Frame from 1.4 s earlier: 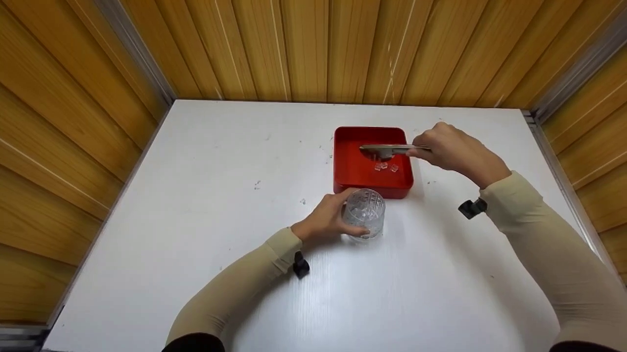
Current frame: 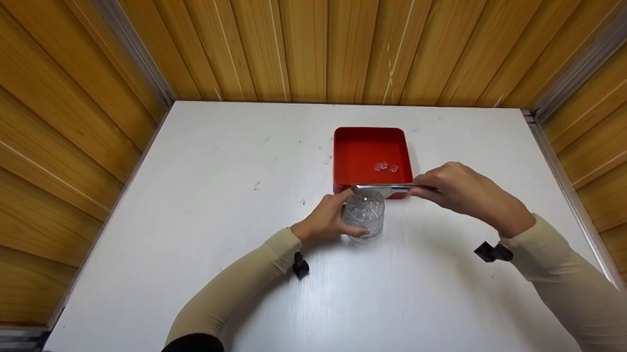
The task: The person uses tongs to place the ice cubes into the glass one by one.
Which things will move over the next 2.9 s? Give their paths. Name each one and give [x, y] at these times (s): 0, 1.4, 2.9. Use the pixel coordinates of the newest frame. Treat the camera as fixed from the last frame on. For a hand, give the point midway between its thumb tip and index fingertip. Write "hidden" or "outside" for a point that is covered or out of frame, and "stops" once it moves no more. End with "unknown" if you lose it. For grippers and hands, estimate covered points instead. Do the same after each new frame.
metal tongs: [397, 188] [398, 184] [403, 158]
right hand: [416, 199] [417, 200] [426, 170]

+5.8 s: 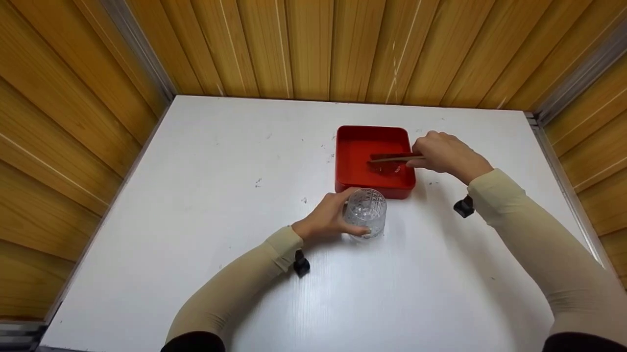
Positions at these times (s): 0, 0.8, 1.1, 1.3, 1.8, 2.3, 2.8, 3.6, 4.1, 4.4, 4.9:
metal tongs: [404, 158] [404, 158] [406, 158] [406, 157] [406, 156] [406, 159] [407, 163] [403, 180] [398, 189] stops
right hand: [419, 171] [418, 169] [421, 169] [421, 170] [427, 170] [429, 172] [432, 178] [431, 194] [424, 205] stops

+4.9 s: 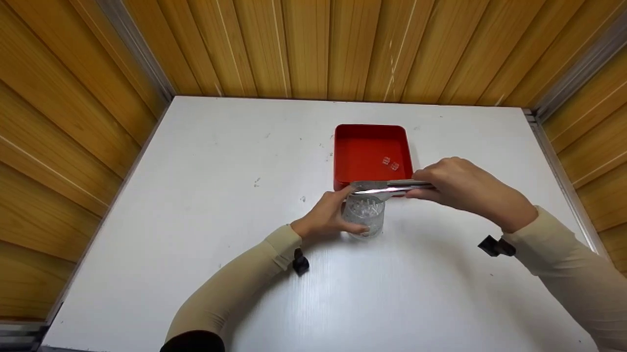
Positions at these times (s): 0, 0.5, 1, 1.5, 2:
metal tongs: [394, 187] [395, 183] [400, 173] [405, 157] [407, 148]
right hand: [418, 202] [418, 197] [423, 185] [431, 170] [429, 158]

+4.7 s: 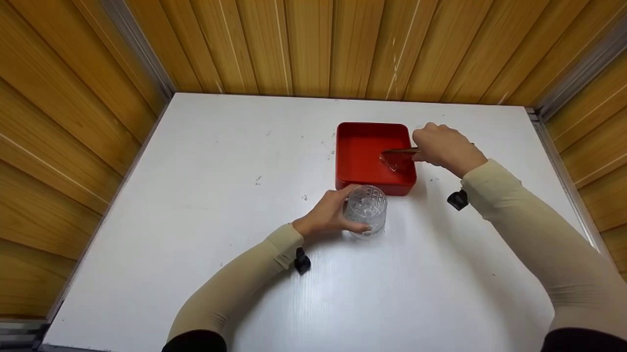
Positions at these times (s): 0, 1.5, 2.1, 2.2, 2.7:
clear ice cube: [383, 158] [369, 146] stops

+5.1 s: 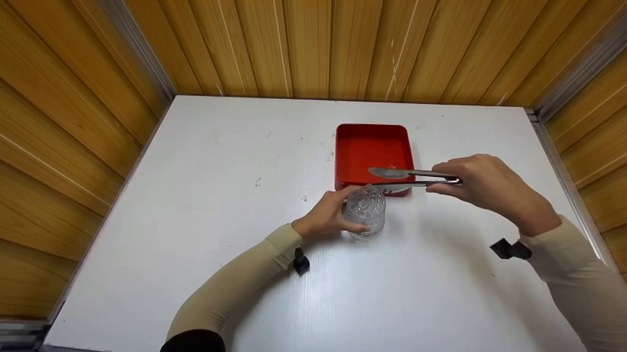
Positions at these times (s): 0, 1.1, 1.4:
metal tongs: [413, 179] [411, 157] [411, 152]
right hand: [439, 193] [434, 171] [430, 166]

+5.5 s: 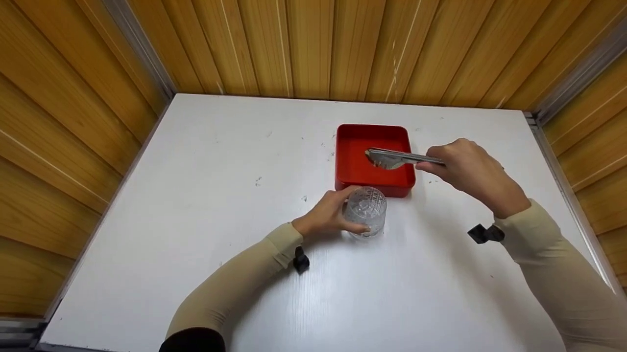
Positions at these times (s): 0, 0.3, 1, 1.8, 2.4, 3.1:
metal tongs: [407, 158] [403, 168] [403, 191] [401, 191] [404, 173] [425, 141]
right hand: [428, 174] [426, 184] [428, 206] [424, 207] [421, 185] [442, 156]

